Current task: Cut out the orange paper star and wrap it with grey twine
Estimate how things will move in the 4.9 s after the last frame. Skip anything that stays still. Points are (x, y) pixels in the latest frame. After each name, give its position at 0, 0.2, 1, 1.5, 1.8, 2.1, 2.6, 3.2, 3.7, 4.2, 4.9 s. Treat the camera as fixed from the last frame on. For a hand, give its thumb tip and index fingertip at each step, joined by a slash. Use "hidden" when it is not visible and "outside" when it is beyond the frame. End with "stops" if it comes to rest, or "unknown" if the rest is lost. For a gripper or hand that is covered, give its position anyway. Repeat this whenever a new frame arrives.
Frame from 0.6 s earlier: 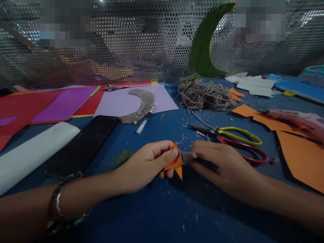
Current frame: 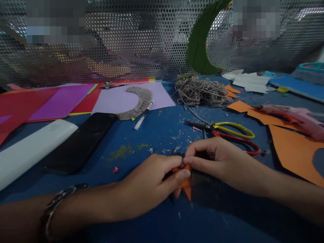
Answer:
orange paper star: (185, 180) (185, 179) (179, 160) (176, 157) (179, 157) (184, 157) (186, 164) (173, 147) (180, 163) (183, 170) (184, 163)
grey twine strand: (184, 164) (187, 162) (187, 156) (186, 150) (186, 148) (183, 144) (181, 150) (182, 153) (183, 158) (185, 158) (189, 158)
left hand: (186, 172)/(181, 189) (186, 170)/(180, 188) (183, 153)/(177, 174) (177, 143)/(175, 160) (178, 147)/(176, 161) (189, 159)/(183, 154) (187, 161)/(179, 161) (174, 141)/(169, 146) (184, 160)/(176, 161) (190, 170)/(178, 168) (188, 171)/(187, 177)
right hand: (181, 163)/(187, 174) (184, 160)/(187, 174) (196, 172)/(189, 176) (191, 157)/(191, 170) (190, 153)/(192, 167) (198, 153)/(192, 160) (197, 155)/(190, 162) (188, 157)/(184, 160) (189, 160)/(188, 168) (186, 161)/(191, 167) (186, 160)/(192, 167)

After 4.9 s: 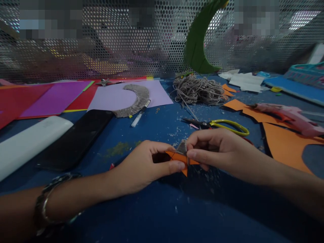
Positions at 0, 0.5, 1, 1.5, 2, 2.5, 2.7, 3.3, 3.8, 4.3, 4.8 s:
orange paper star: (181, 158) (182, 162) (178, 156) (175, 154) (167, 142) (173, 152) (177, 156) (177, 158) (167, 145) (168, 149) (175, 156)
grey twine strand: (186, 153) (186, 154) (181, 150) (181, 150) (177, 150) (181, 156) (183, 154) (184, 154) (179, 151) (180, 154) (183, 154)
left hand: (184, 165)/(183, 171) (185, 173)/(188, 182) (179, 154)/(179, 178) (180, 159)/(178, 176) (175, 144)/(168, 160) (181, 156)/(176, 168) (184, 158)/(176, 176) (189, 164)/(169, 180) (181, 148)/(169, 164) (176, 151)/(169, 172) (179, 158)/(174, 181)
right hand: (183, 155)/(189, 161) (183, 161)/(190, 165) (180, 154)/(187, 161) (180, 155)/(184, 160) (184, 155)/(181, 161) (192, 168)/(187, 177) (188, 157)/(187, 164) (185, 154)/(193, 163) (184, 155)/(183, 162) (187, 162)/(185, 169) (182, 152)/(184, 161)

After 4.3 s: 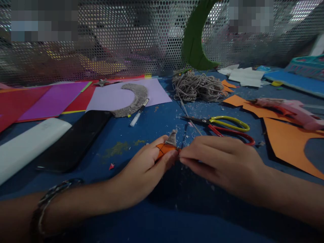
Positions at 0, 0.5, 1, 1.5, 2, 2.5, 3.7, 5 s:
orange paper star: (167, 147) (174, 154) (171, 152) (168, 147) (174, 149) (171, 149) (168, 147) (176, 149)
grey twine strand: (179, 152) (182, 152) (180, 151) (179, 146) (183, 149) (181, 146) (189, 138) (181, 145)
left hand: (175, 149)/(168, 170) (178, 155)/(173, 179) (185, 156)/(179, 159) (181, 151)/(173, 154) (185, 154)/(179, 154) (185, 154)/(183, 141) (169, 135)/(172, 146) (177, 152)/(172, 169)
right hand: (186, 159)/(184, 167) (181, 150)/(183, 158) (183, 151)/(190, 160) (182, 147)/(183, 155) (187, 148)/(189, 156) (185, 148)/(187, 157) (196, 136)/(202, 146) (183, 150)/(183, 153)

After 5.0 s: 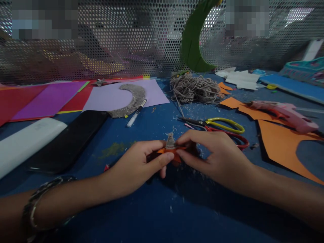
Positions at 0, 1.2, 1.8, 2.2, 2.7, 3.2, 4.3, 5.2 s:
orange paper star: (171, 150) (170, 152) (181, 201) (179, 185) (172, 160) (169, 154) (178, 204) (174, 232)
grey twine strand: (177, 146) (179, 147) (177, 174) (178, 166) (178, 160) (178, 152) (187, 176) (181, 179)
left hand: (172, 153)/(167, 170) (172, 144)/(170, 163) (181, 188)/(155, 205) (179, 175)/(171, 199) (171, 147)/(164, 172) (166, 140)/(172, 171) (191, 193)/(160, 217) (193, 229)/(149, 231)
right hand: (178, 152)/(178, 154) (181, 153)/(189, 165) (174, 173)/(183, 182) (183, 166)/(182, 175) (187, 175)/(189, 186) (184, 164)/(182, 156) (187, 188)/(200, 192) (180, 187)/(176, 196)

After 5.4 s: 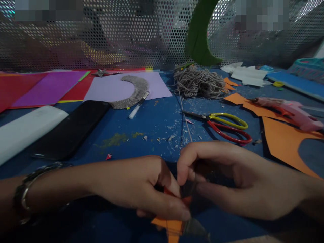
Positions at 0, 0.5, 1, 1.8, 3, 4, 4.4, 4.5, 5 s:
orange paper star: (175, 217) (179, 222) (180, 197) (173, 161) (170, 152) (171, 146) (185, 145) (186, 146) (189, 162)
grey twine strand: (184, 181) (184, 201) (181, 145) (177, 139) (180, 153) (181, 144) (180, 126) (180, 126) (182, 137)
left hand: (194, 221)/(158, 222) (193, 238)/(170, 239) (185, 194)/(193, 195) (186, 170)/(177, 199) (190, 155)/(171, 194) (188, 158)/(180, 154) (182, 152)/(182, 150) (183, 152)/(184, 152) (183, 162)/(179, 166)
right hand: (193, 184)/(179, 184) (188, 204)/(199, 199) (192, 195)/(190, 204) (190, 156)/(180, 162) (195, 170)/(180, 187) (188, 152)/(191, 141) (189, 154)/(185, 140) (189, 156)/(186, 146) (188, 156)/(185, 154)

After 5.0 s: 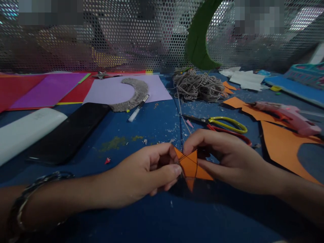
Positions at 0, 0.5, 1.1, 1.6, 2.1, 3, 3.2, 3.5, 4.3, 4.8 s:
orange paper star: (189, 167) (187, 185) (187, 180) (190, 189) (175, 177) (173, 151) (176, 161) (179, 165) (176, 154) (171, 144)
grey twine strand: (182, 142) (182, 159) (182, 155) (184, 166) (189, 164) (181, 159) (183, 162) (185, 160) (184, 154) (180, 154)
left hand: (184, 168)/(179, 172) (175, 187)/(173, 187) (176, 181)/(174, 185) (179, 189)/(176, 194) (178, 192)/(169, 195) (176, 159)/(170, 166) (179, 170)/(173, 178) (180, 175)/(180, 181) (183, 167)/(182, 175) (177, 152)/(177, 162)
right hand: (189, 161)/(185, 160) (184, 164)/(182, 161) (195, 161)/(186, 161) (193, 161)/(185, 165) (192, 154)/(189, 154) (189, 164)/(187, 169) (186, 159)/(183, 165) (186, 153)/(192, 163) (182, 154)/(191, 164) (188, 164)/(188, 171)

